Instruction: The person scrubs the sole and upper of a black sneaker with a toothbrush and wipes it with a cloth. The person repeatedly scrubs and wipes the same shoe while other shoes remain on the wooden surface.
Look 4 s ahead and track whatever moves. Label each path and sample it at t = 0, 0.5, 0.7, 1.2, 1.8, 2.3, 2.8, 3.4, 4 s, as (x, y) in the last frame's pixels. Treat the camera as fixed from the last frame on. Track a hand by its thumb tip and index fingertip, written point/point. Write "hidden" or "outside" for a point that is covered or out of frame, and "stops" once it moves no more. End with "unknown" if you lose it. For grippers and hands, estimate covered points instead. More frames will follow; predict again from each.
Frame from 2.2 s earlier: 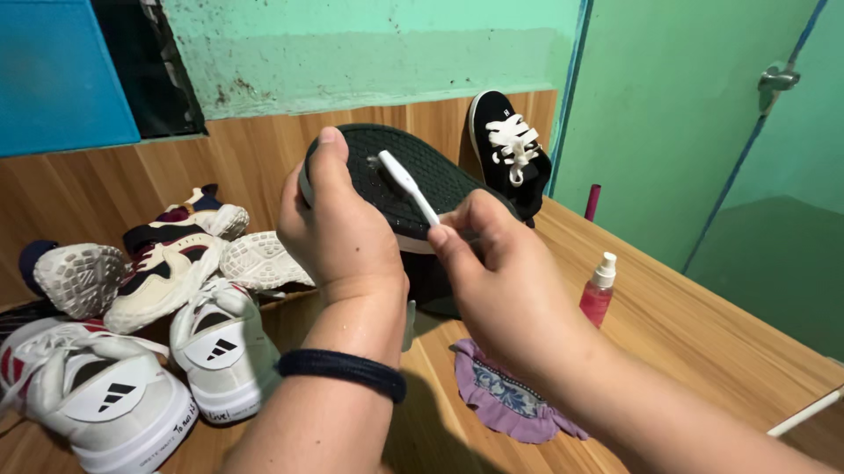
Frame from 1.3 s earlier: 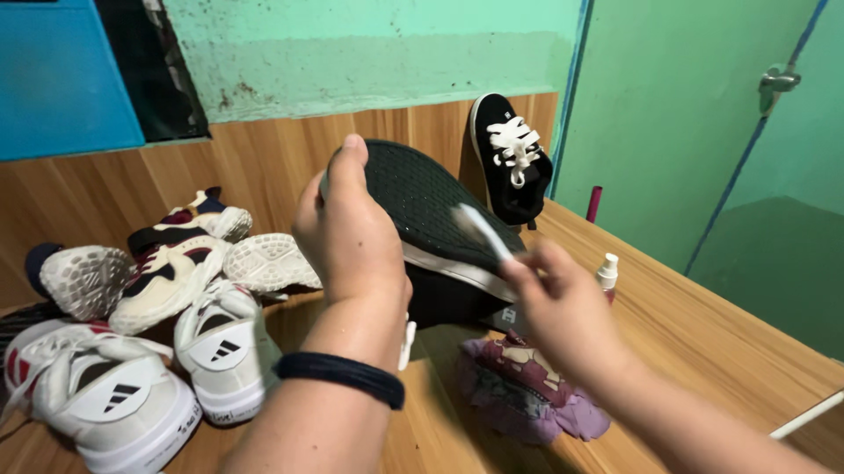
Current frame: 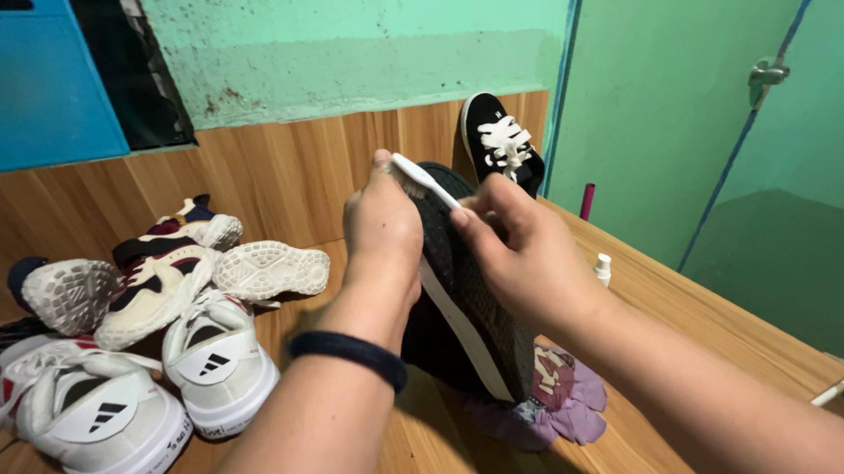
black sneaker with white laces: (462, 300) (463, 300) (466, 283) (463, 286) (457, 296) (460, 313) (482, 322) (431, 244) (410, 221)
white toothbrush: (442, 194) (446, 189) (505, 293) (523, 321) (522, 284) (488, 220) (471, 242) (458, 217) (480, 236)
left hand: (375, 148)/(414, 175) (403, 149)/(427, 178) (408, 153)/(408, 183) (404, 157)/(431, 185) (386, 168)/(383, 197) (372, 178)/(389, 205) (453, 216)/(446, 210) (361, 189)/(339, 163) (354, 173)/(334, 155)
right hand: (462, 221)/(474, 226) (472, 231)/(489, 233) (511, 307)/(525, 295) (535, 336)/(552, 331) (523, 292)/(531, 289) (492, 236)/(502, 246) (489, 279)/(497, 295) (477, 240)/(483, 255) (479, 247)/(492, 261)

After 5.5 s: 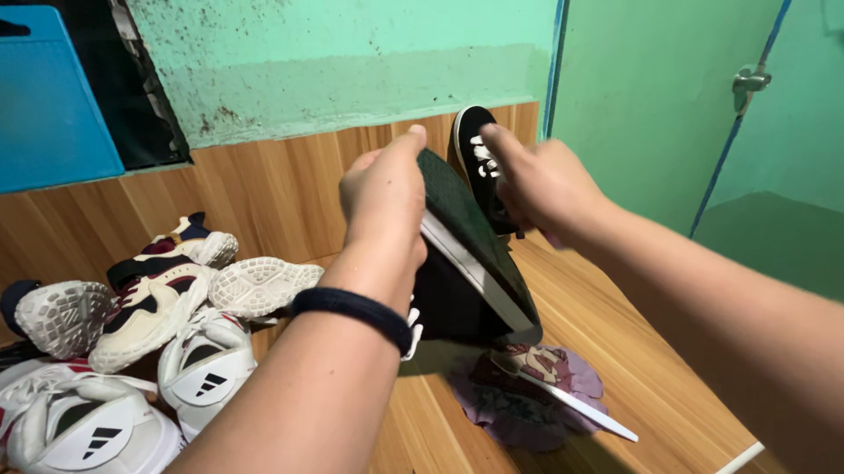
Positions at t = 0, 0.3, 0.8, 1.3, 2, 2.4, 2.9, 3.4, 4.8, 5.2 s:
black sneaker with white laces: (468, 261) (475, 258) (470, 262) (470, 261) (482, 267) (481, 261) (485, 262) (485, 256) (410, 278) (409, 283)
white toothbrush: (567, 399) (567, 399) (567, 399) (567, 399) (567, 399) (567, 399) (567, 399) (567, 399) (567, 399) (542, 384)
pink spray bottle: hidden (522, 190) (529, 192) (543, 197) (558, 194) (600, 231) (616, 244) (629, 256) (622, 308) (638, 302)
left hand: (417, 130)/(415, 151) (432, 127)/(428, 153) (432, 127)/(433, 150) (430, 132)/(429, 150) (459, 134)/(457, 152) (460, 126)/(463, 143) (462, 126)/(467, 144) (463, 124)/(460, 143) (302, 189)/(321, 196) (297, 195)/(314, 202)
right hand: (500, 128)/(527, 209) (485, 94)/(508, 171) (473, 98)/(498, 177) (497, 99)/(524, 188) (505, 90)/(535, 181) (545, 143)/(568, 222) (565, 161)/(580, 231) (559, 178)/(585, 247) (618, 265)/(610, 269) (564, 389)/(563, 372)

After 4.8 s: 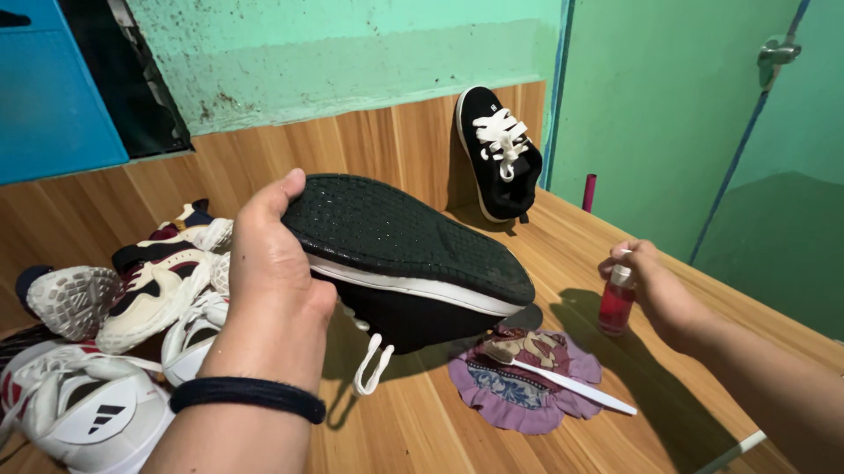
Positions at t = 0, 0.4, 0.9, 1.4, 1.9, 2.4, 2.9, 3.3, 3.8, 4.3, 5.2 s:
black sneaker with white laces: (402, 263) (401, 268) (413, 261) (431, 248) (430, 237) (423, 237) (424, 237) (421, 238) (434, 235) (456, 246) (454, 247)
white toothbrush: (561, 381) (535, 371) (573, 297) (499, 268) (565, 256) (548, 253) (530, 264) (567, 274) (503, 230) (566, 257) (533, 254)
left hand: (290, 173)/(310, 180) (286, 179)/(303, 186) (315, 181)/(334, 185) (326, 187)/(335, 176) (318, 174)/(338, 167) (314, 168)/(338, 161) (312, 172)/(323, 163) (306, 167)/(324, 158) (364, 166)/(361, 156) (375, 169)/(375, 159) (368, 151)/(376, 152)
right hand: (624, 251)/(616, 255) (562, 376)/(562, 359) (585, 312)/(582, 318) (542, 292)/(551, 293) (560, 274)/(565, 280) (558, 272)/(564, 278) (551, 288)/(557, 296) (567, 292)/(570, 302) (538, 251)/(540, 263) (570, 268)/(573, 282) (534, 262)/(534, 277)

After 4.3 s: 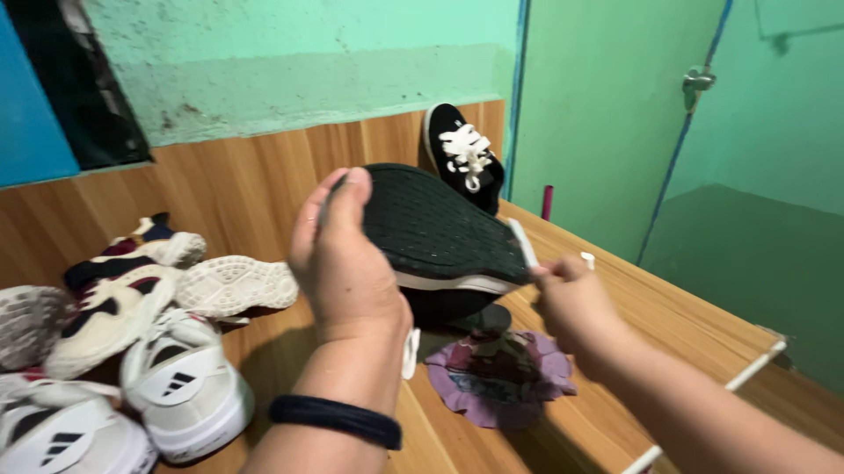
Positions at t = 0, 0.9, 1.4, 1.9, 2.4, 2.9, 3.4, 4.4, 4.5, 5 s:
black sneaker with white laces: (429, 248) (426, 249) (441, 274) (462, 273) (449, 259) (447, 260) (442, 263) (434, 276) (430, 278) (424, 278)
white toothbrush: (529, 254) (505, 251) (444, 226) (475, 191) (479, 275) (483, 271) (460, 250) (522, 304) (510, 300) (493, 287)
left hand: (350, 175)/(349, 167) (342, 159)/(349, 160) (357, 157)/(399, 181) (366, 151)/(419, 165) (360, 159)/(407, 167) (388, 147)/(405, 175) (397, 155)/(406, 177) (363, 182)/(373, 194) (359, 185)/(371, 197) (365, 190)/(372, 192)
right hand: (533, 268)/(536, 282) (500, 262)/(501, 277) (468, 239)/(475, 250) (474, 206)/(480, 212) (498, 302)/(500, 308) (492, 300)/(497, 314) (486, 283)/(489, 296) (529, 321)/(530, 334) (520, 314)/(522, 329) (503, 307)/(504, 322)

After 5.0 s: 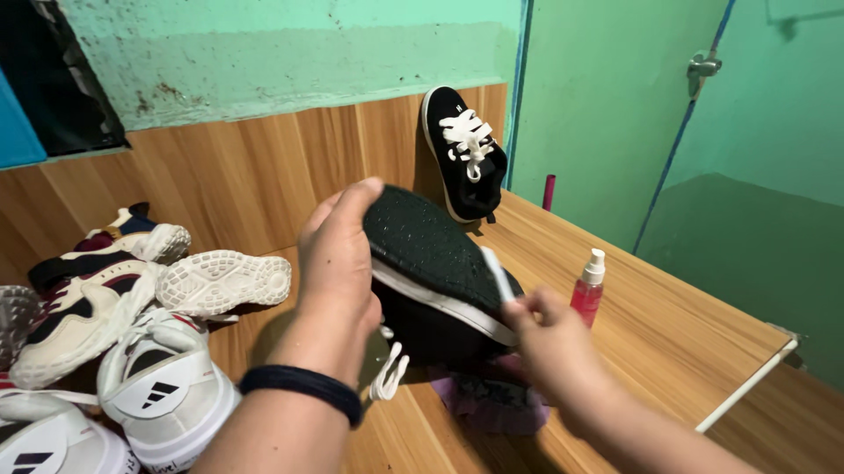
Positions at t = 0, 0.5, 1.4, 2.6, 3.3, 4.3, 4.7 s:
black sneaker with white laces: (433, 279) (424, 273) (425, 282) (406, 240) (378, 251) (409, 314) (423, 295)
white toothbrush: (502, 286) (549, 322) (517, 289) (453, 268) (547, 308) hidden hidden
purple frilled patterned cloth: (491, 396) (491, 396) (491, 396) (491, 396) (491, 396) (393, 215) (446, 187)
left hand: (369, 182)/(376, 184) (350, 188)/(358, 193) (358, 202)/(370, 203) (314, 186)/(309, 169) (300, 168)/(291, 153) (391, 177)/(393, 176) (421, 171)/(420, 182)
right hand: (514, 308)/(514, 323) (554, 345)/(556, 356) (521, 304)/(523, 322) (486, 289)/(494, 301) (557, 318)/(565, 322) (406, 204)/(389, 177) (454, 171)/(439, 188)

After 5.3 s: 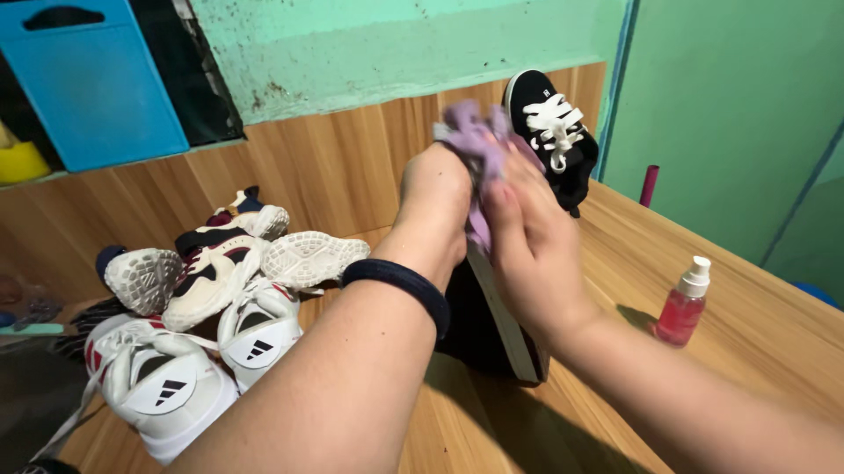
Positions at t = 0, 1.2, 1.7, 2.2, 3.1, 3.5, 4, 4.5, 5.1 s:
black sneaker with white laces: (488, 303) (524, 302) (490, 300) (537, 279) (459, 242) (506, 228) (441, 201) (463, 237) (466, 226)
purple frilled patterned cloth: (481, 158) (535, 180) (583, 324) (596, 219) (616, 211) (648, 220) (678, 183) (637, 163) (550, 234)
left hand: (459, 131)/(485, 146) (515, 135)/(518, 170) (434, 203)/(441, 206) (464, 234)/(470, 213) (305, 199)/(333, 179) (410, 154)/(436, 149) (274, 178)/(294, 143) (394, 192)/(395, 165) (396, 176)/(409, 166)
right hand: (496, 189)/(480, 154) (528, 174)/(507, 189) (584, 282)/(567, 287) (566, 204)/(564, 176) (592, 194)/(571, 178) (651, 142)/(616, 168) (746, 159)/(663, 139) (658, 107)/(629, 130) (552, 186)/(549, 199)

